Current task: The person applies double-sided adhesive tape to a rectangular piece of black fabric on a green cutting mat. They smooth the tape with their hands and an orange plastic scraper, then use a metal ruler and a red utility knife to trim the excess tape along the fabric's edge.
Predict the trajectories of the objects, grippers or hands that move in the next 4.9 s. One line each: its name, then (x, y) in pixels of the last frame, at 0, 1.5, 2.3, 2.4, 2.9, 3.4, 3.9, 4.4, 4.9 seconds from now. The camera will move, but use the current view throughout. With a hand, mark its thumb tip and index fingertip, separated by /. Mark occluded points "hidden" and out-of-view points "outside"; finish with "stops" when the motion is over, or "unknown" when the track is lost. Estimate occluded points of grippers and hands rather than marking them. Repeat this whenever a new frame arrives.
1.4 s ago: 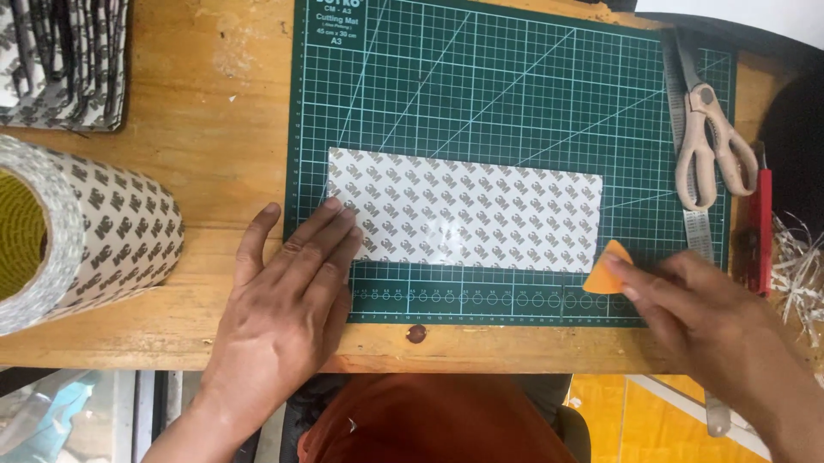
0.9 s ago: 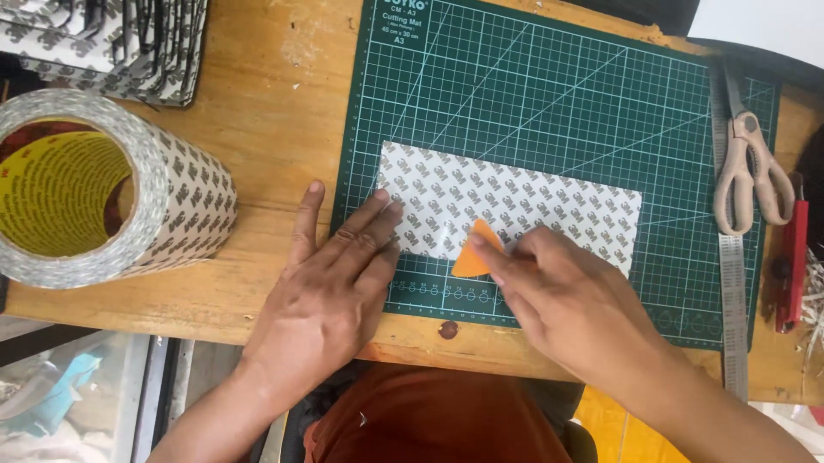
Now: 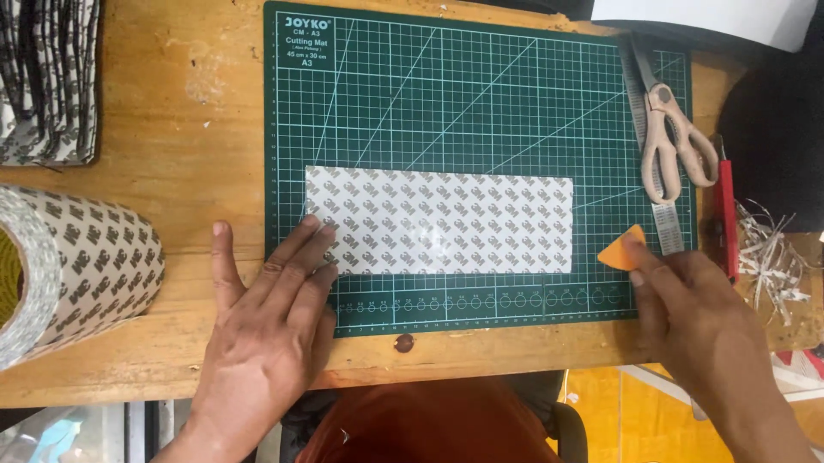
orange plastic scraper: (648, 268) (649, 235) stops
metal ruler: (667, 225) (667, 225) (667, 225) (667, 225) (667, 225) (667, 225) (647, 229) (655, 218) (647, 267)
left hand: (325, 298)/(335, 276) (328, 180)/(317, 124) (562, 306)/(547, 220) (558, 305)/(543, 216) (553, 300)/(547, 217) (545, 294)/(543, 218) (541, 294)/(540, 217) (543, 293)/(541, 217) (549, 295)/(543, 217)
right hand: (638, 284)/(630, 243) (648, 167)/(639, 124) (600, 302)/(603, 284) (603, 302)/(605, 286) (606, 302)/(606, 288) (617, 318)/(639, 297) (671, 377)/(686, 338) (722, 392)/(711, 362) (684, 441)/(685, 376)

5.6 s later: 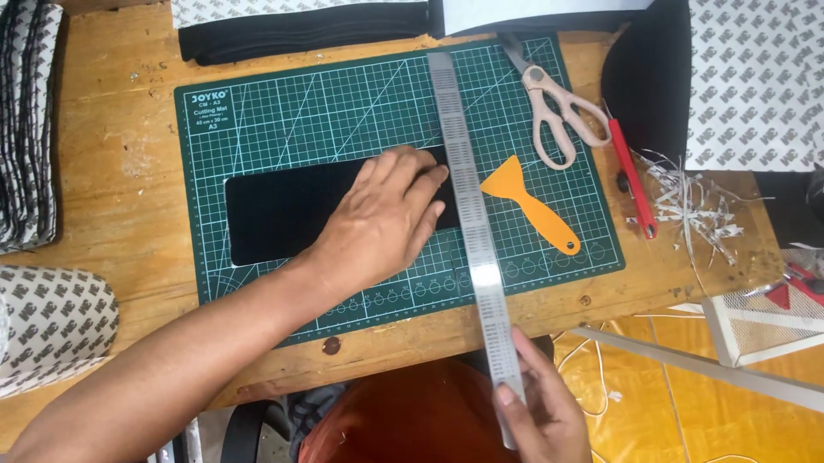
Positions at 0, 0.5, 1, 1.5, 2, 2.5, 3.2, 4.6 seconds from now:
metal ruler: (480, 247) (459, 241) stops
left hand: (441, 208)/(443, 170) (453, 222)/(448, 174) (451, 223)/(447, 173) (455, 228)/(449, 173) (456, 227)/(449, 175) (457, 228)/(451, 175) (460, 230)/(450, 177) (461, 234)/(450, 176)
right hand: (498, 393)/(516, 334) (481, 393)/(496, 335) (481, 394)/(495, 337) (483, 394)/(496, 339) (485, 394)/(497, 338) (491, 393)/(500, 339) (492, 397)/(499, 343) (589, 189)/(597, 164)

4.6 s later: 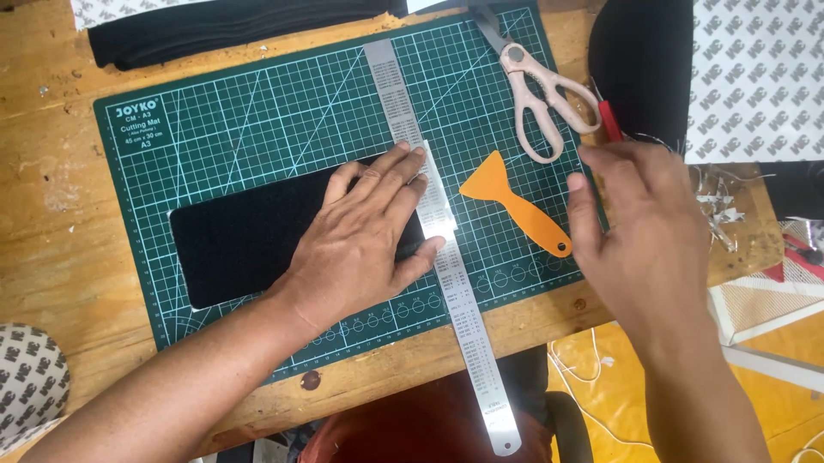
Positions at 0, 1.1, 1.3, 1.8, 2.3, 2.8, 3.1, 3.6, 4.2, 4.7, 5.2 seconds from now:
red utility knife: (621, 152) (612, 203) (525, 217) (471, 216) (458, 213) (455, 213) (450, 210) stops
right hand: (578, 186)/(586, 156) (623, 242)/(644, 205) (530, 260)/(558, 211) (476, 252)/(492, 203) (464, 250)/(476, 204) (450, 259)/(463, 187) (450, 256)/(458, 187) (449, 252)/(459, 184) (453, 250)/(458, 183) (446, 253)/(454, 180) (448, 257)/(453, 187)

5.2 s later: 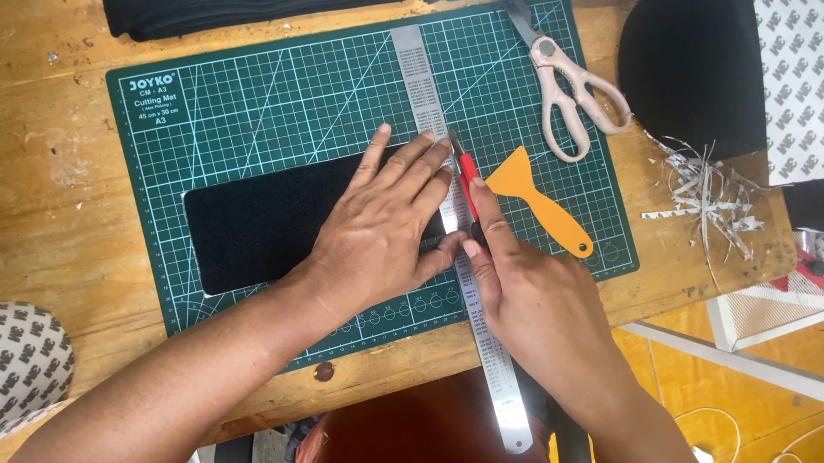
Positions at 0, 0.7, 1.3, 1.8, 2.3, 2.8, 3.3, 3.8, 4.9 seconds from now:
red utility knife: (478, 202) (487, 249) (494, 277) (501, 306) (635, 261) (657, 205) stops
left hand: (463, 238)/(455, 168) (465, 239)/(454, 171) (466, 240)/(452, 171) (464, 239)/(450, 170) (460, 239)/(444, 178) (457, 236)/(443, 180) (456, 237)/(444, 177) (457, 233)/(445, 179) (450, 220)/(444, 187)
right hand: (471, 254)/(478, 182) (483, 307)/(490, 230) (490, 339)/(499, 264) (500, 369)/(509, 298) (613, 307)/(659, 254) (592, 243)/(631, 196) (493, 209)/(496, 184) (484, 216)/(499, 214) (760, 251)/(774, 262)

